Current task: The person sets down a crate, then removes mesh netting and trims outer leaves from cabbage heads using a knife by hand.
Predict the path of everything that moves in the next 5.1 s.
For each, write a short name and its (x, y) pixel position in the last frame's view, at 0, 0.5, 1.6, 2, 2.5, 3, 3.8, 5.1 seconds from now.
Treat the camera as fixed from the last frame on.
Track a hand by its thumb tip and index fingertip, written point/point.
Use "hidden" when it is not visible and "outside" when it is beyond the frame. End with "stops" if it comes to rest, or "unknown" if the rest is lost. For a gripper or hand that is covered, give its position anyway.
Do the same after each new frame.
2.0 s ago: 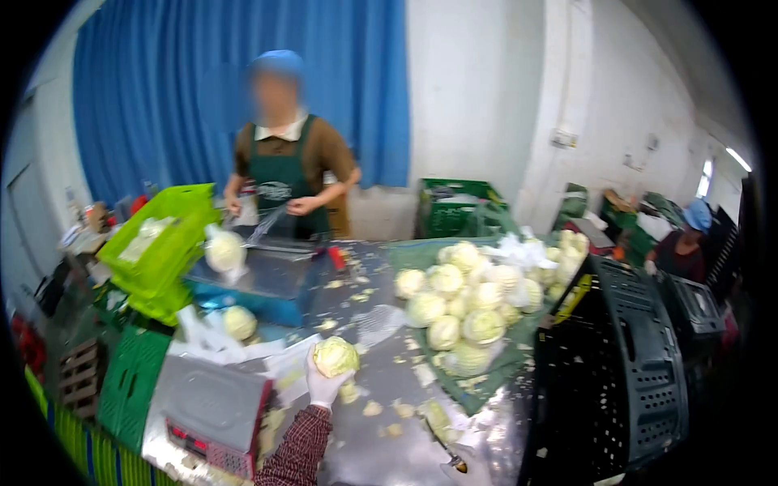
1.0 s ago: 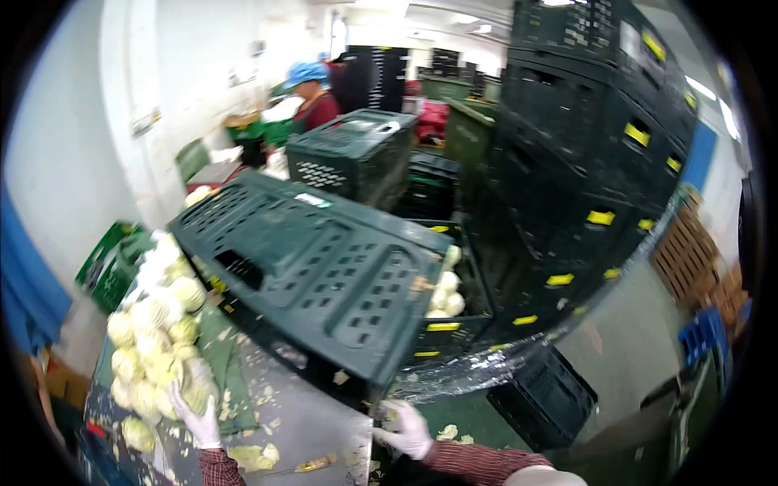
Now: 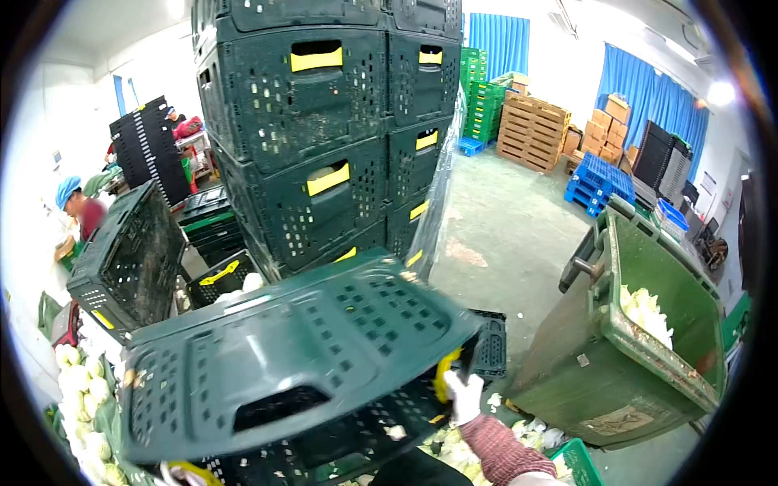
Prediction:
dark folding crate with yellow latches: (292, 383) (474, 314) (464, 304) (464, 301) (459, 311) (455, 277) (401, 314) hidden
dark crate of wrapped cabbages: (227, 284) (227, 284) (227, 284) (227, 284) (227, 284) (227, 284) (227, 284) (221, 366)
left hand: (186, 472)/(166, 461) (385, 331)/(390, 325) (406, 309)/(395, 292) (465, 331)/(452, 319) (433, 362)/(436, 349) (448, 320)/(442, 311) (345, 417)/(331, 417) (302, 416)/(308, 415)
right hand: (446, 375)/(446, 380) (553, 340)/(550, 349) (518, 334)/(520, 336) (462, 330)/(467, 324) (444, 333)/(438, 324) (466, 282)/(471, 269) (366, 378)/(361, 371) (248, 355)/(235, 344)

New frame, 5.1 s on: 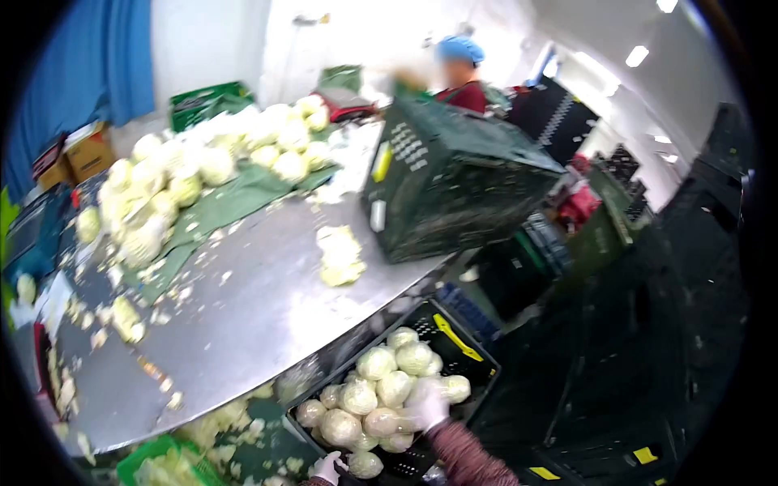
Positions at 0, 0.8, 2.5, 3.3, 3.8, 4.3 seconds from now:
dark crate of wrapped cabbages: (391, 399) (225, 481) (320, 339) (283, 334) (273, 311) (276, 278)
left hand: (336, 451)/(339, 458) outside (157, 231)/(173, 180) (172, 251)/(166, 212) (162, 441)/(150, 380) unknown
right hand: (407, 397)/(419, 379) (344, 437)/(353, 447) (495, 473)/outside outside (423, 444)/(404, 444) unknown

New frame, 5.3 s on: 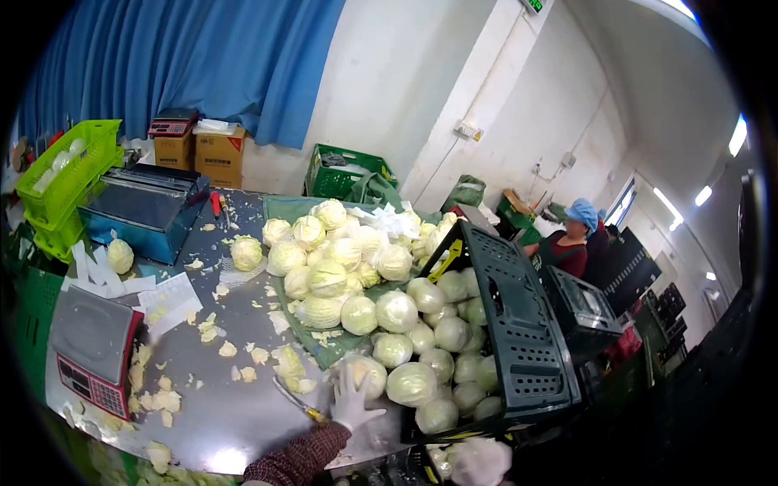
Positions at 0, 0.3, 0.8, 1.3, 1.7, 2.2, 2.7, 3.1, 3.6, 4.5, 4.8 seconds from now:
knife with yellow handle: (300, 403) (304, 409) (311, 418) (293, 420) (256, 439) (256, 447) (274, 439) (267, 413) (257, 429) (280, 391) (290, 379)
large green cabbage: (363, 377) (348, 365) (311, 367) (231, 414) (220, 429) (231, 425) (236, 419) (235, 420) (223, 436) (214, 397) (211, 390)
plastic-wrapped cabbage: (474, 462) (373, 409) (391, 397) stops
left hand: (381, 404)/(360, 367) (363, 387)/(332, 348) (298, 374)/(289, 362) (231, 430)/(213, 397) (238, 452)/(207, 417) (251, 448)/(214, 411) (257, 436)/(240, 416) (253, 439)/(236, 418) (236, 465)/(219, 441) (190, 400)/(215, 388) (198, 404)/(198, 371)
right hand: (436, 454)/(442, 439) (362, 427)/(386, 399) (335, 424)/(333, 408) (295, 428)/(292, 418) (263, 449)/(263, 435) (261, 451)/(269, 448) (274, 439)/(284, 437) (276, 415)/(282, 412) (243, 433)/(247, 421) (241, 432)/(247, 434) (280, 399)/(279, 392)

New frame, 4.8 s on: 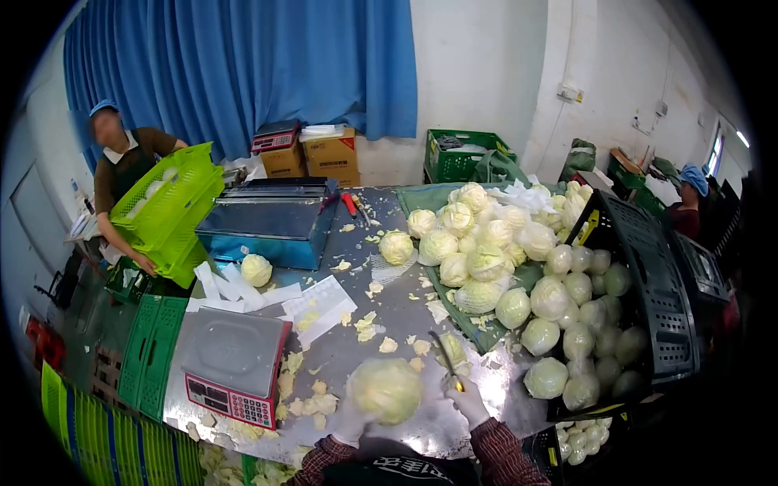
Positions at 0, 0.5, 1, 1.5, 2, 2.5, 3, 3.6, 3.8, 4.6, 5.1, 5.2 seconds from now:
knife with yellow handle: (450, 368) (403, 389) (393, 392) (398, 383) (388, 385) (413, 386) (393, 409) (411, 380) (412, 388) (411, 397) (475, 352) (491, 349)
large green cabbage: (387, 390) (389, 409) (381, 407) (387, 404) (385, 408) (373, 400) (384, 396) (390, 400) (379, 403) (398, 419) (372, 417) (364, 407)
white mesh netting: hidden hidden hidden hidden hidden hidden (385, 393) (391, 396) (380, 403) (402, 419) (435, 398) (442, 379)
left hand: (375, 406)/(369, 372) (397, 430)/(379, 386) (398, 425)/(379, 390) (402, 419)/(384, 387) (398, 419)/(378, 387) (392, 421)/(353, 385) (400, 415)/(361, 381) (398, 423)/(367, 384) (389, 425)/(353, 385) (403, 443)/(372, 410) (341, 414)/(366, 405) (341, 412)/(358, 396)
right hand: (449, 389)/(448, 382) (406, 405)/(410, 387) (392, 412)/(399, 393) (411, 402)/(412, 391) (396, 400)/(402, 387) (411, 399)/(419, 388) (405, 427)/(409, 405) (408, 389)/(424, 363) (398, 405)/(408, 382) (421, 418)/(428, 404) (451, 404)/(447, 396) (483, 375)/(482, 371)

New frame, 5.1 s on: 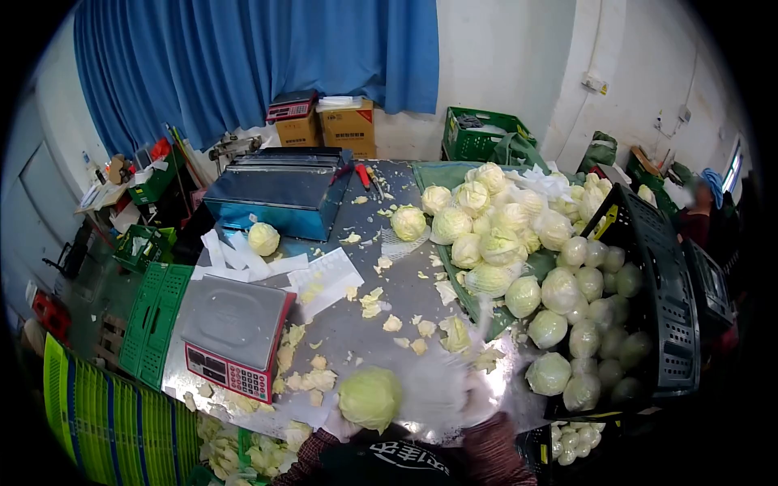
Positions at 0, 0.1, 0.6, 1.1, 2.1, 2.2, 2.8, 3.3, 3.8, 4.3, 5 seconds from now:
knife with yellow handle: (481, 340) (498, 338) (394, 393) (393, 394) (396, 398) (388, 398) (402, 386) (407, 407) (468, 361) (435, 362) (381, 393)
large green cabbage: (370, 397) (362, 387) (391, 384) (390, 380) (388, 407) (385, 406) (389, 400) (405, 395) (407, 399) (394, 410) (382, 417)
white mesh netting: (435, 386) (443, 366) (451, 353) stops
left hand: (338, 393)/(364, 384) (338, 391)/(357, 375) (404, 408)/(372, 366) (404, 405)/(371, 369) (402, 431)/(374, 387) (400, 428)/(365, 387) (402, 423)/(376, 384) (417, 415)/(385, 376) (416, 418)/(388, 382) (397, 434)/(380, 392) (391, 436)/(371, 392)
right hand: (451, 393)/(447, 384) (486, 364)/(487, 360) (406, 415)/(411, 396) (413, 398)/(423, 377) (400, 406)/(409, 381) (395, 415)/(402, 388) (405, 405)/(411, 388) (419, 427)/(428, 402) (445, 390)/(461, 366) (428, 382)/(437, 365) (390, 410)/(396, 400)

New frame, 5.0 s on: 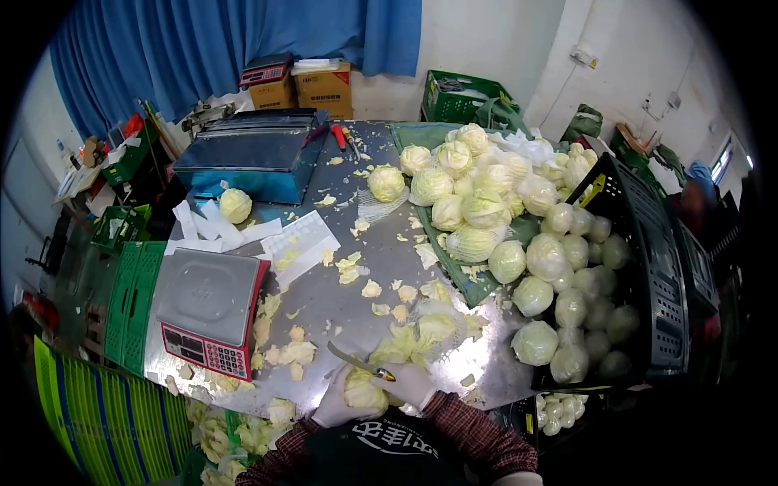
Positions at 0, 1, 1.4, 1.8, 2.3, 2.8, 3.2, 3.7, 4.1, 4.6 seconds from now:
knife with yellow handle: (362, 364) (422, 338) (350, 378) (345, 377) (430, 326) (370, 334) (403, 325) (371, 366) (393, 340) (403, 349)
large green cabbage: (365, 390) (351, 380) (355, 371) (354, 372) (352, 376) (361, 366) (358, 351) (368, 352) (371, 358) (329, 348)
left hand: (376, 411)/(352, 364) (340, 375)/(343, 360) (350, 369)/(344, 358) (353, 367)/(344, 357) (359, 384)/(360, 361) (363, 391)/(336, 347) (373, 376)/(338, 332) (382, 377)/(348, 334) (380, 383)/(344, 342) (305, 371)/(319, 334)
right hand: (373, 383)/(379, 371) (421, 363)/(428, 350) (370, 395)/(369, 372) (369, 393)/(368, 373) (405, 364)/(411, 346) (366, 357)/(377, 342) (401, 344)/(409, 333) (381, 385)/(391, 360) (395, 352)/(413, 321) (387, 372)/(405, 331)

